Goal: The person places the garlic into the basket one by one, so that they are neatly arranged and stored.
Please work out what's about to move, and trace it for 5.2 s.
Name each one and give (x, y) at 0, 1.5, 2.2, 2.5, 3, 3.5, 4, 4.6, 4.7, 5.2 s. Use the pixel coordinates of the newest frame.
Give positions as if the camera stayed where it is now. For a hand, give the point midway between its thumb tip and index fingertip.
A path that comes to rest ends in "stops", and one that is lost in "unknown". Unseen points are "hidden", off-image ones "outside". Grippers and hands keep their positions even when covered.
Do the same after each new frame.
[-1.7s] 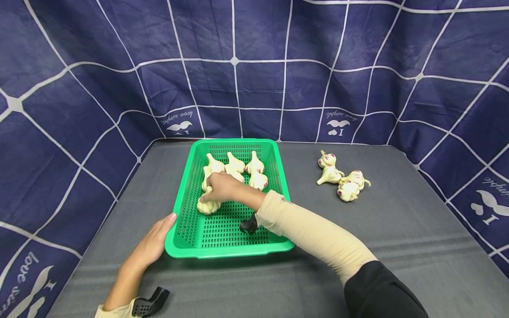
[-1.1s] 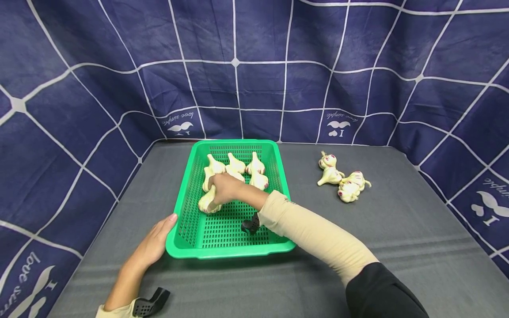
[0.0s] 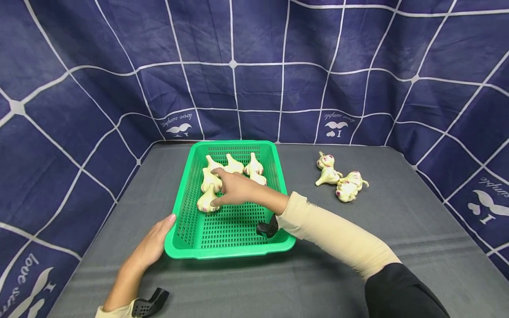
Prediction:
right hand: (205, 188) (246, 180) (267, 175) (281, 172) (312, 169) (333, 171) (345, 173) (346, 189) (347, 192) (348, 198)

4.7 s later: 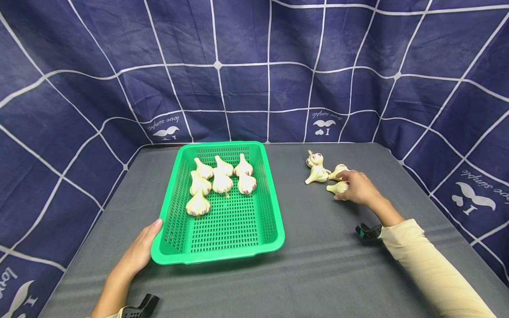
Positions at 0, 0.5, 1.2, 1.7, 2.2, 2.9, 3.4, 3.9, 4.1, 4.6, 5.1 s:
white garlic bulb: (340, 188) (340, 192) (340, 187) (331, 183) (325, 180) (318, 177) (310, 173) (301, 168) (297, 167) (287, 165) (273, 165)
right hand: (335, 189) (337, 195) (333, 192) (325, 185) (320, 180) (314, 177) (307, 172) (297, 169) (293, 168) (285, 166) (272, 165)

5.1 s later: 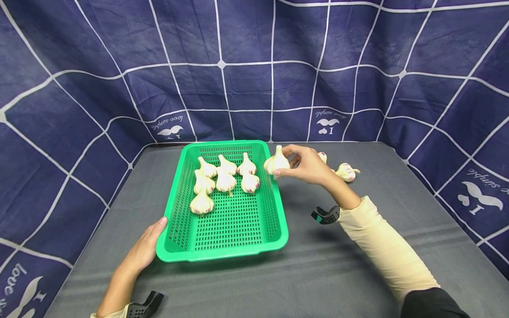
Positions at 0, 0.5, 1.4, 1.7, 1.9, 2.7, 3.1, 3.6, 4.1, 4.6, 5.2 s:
white garlic bulb: (277, 164) (264, 164) (236, 178) (226, 183) (221, 188) (224, 203) stops
right hand: (275, 164) (262, 165) (230, 177) (220, 182) (216, 187) (220, 204) (223, 206) (225, 203) (226, 203) (229, 198) (248, 192)

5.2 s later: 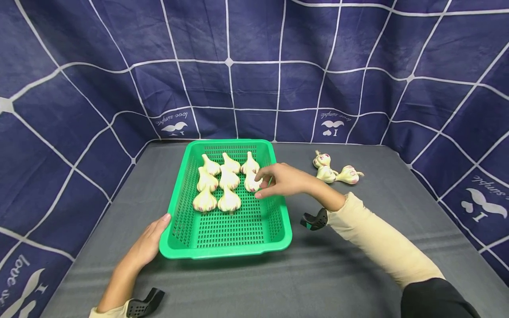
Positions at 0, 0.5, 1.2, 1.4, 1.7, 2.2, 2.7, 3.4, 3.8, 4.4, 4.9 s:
white garlic bulb: (326, 175) (326, 175) (326, 175) (326, 175) (326, 175) (326, 175) (326, 175) (327, 176) (327, 176) (323, 171) (319, 167)
right hand: (253, 191) (271, 189) (310, 172) (316, 171) (324, 170) (326, 174) (325, 175) (326, 175) (326, 174) (321, 169) (314, 166)

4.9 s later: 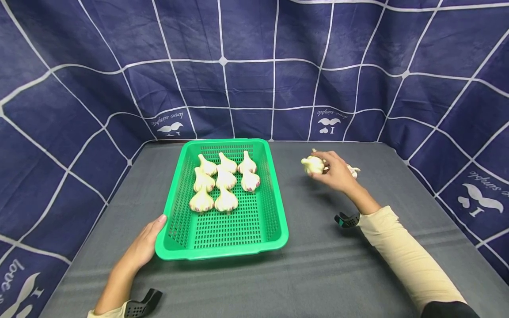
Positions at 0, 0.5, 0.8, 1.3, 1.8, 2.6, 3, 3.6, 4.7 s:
white garlic bulb: (314, 166) (302, 163) (296, 162) (288, 164) (273, 167) (252, 184) (247, 194) (247, 200) (249, 200)
right hand: (310, 165) (298, 164) (292, 162) (285, 164) (271, 168) (250, 185) (243, 196) (244, 203) (248, 202)

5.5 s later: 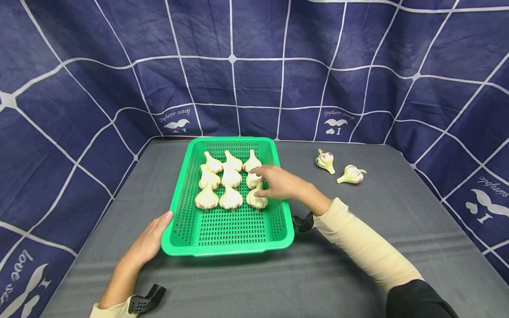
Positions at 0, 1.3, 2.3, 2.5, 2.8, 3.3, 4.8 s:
white garlic bulb: (352, 175) (352, 175) (352, 175) (352, 175) (352, 174) (352, 175) (330, 169)
right hand: (249, 184) (300, 177) (342, 170) (346, 171) (350, 172) (350, 175) (327, 168)

